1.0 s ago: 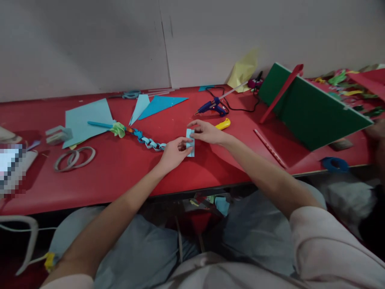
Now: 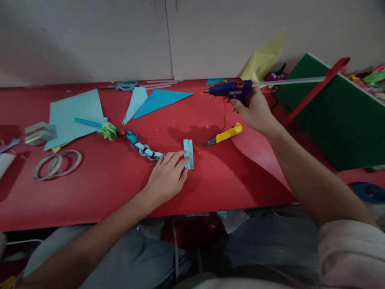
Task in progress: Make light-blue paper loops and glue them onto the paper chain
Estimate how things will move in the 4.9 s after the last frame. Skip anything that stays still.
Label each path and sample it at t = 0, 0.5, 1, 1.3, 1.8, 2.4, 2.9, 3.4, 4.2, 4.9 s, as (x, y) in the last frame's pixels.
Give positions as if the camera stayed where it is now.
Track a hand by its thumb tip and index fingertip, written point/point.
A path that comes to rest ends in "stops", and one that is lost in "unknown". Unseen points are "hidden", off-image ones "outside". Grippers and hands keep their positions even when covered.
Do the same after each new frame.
blue hot glue gun: (233, 89) (220, 130) (218, 129) (214, 130) (210, 140) (211, 140) (207, 143) stops
light-blue folded paper strip: (188, 154) (189, 154) (196, 147) (195, 146) (196, 155) stops
left hand: (185, 166)/(189, 160) (184, 171)/(186, 164) (183, 166)/(188, 157) (179, 163)/(185, 154) (177, 165)/(185, 156) stops
right hand: (229, 99)/(234, 91) (222, 139)/(228, 133) (219, 135)/(219, 124) (213, 137)/(213, 125) (210, 145)/(212, 135) (213, 145)/(213, 134) (208, 147)/(213, 141) stops

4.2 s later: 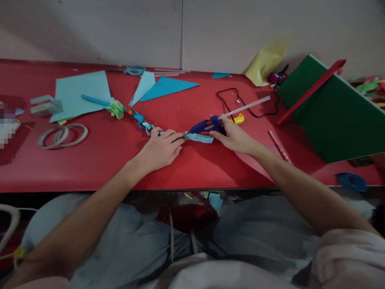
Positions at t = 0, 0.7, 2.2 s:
blue hot glue gun: (209, 125) (210, 124) (220, 124)
right hand: (210, 132)/(214, 128) (211, 131)/(215, 126) (220, 131)/(221, 125)

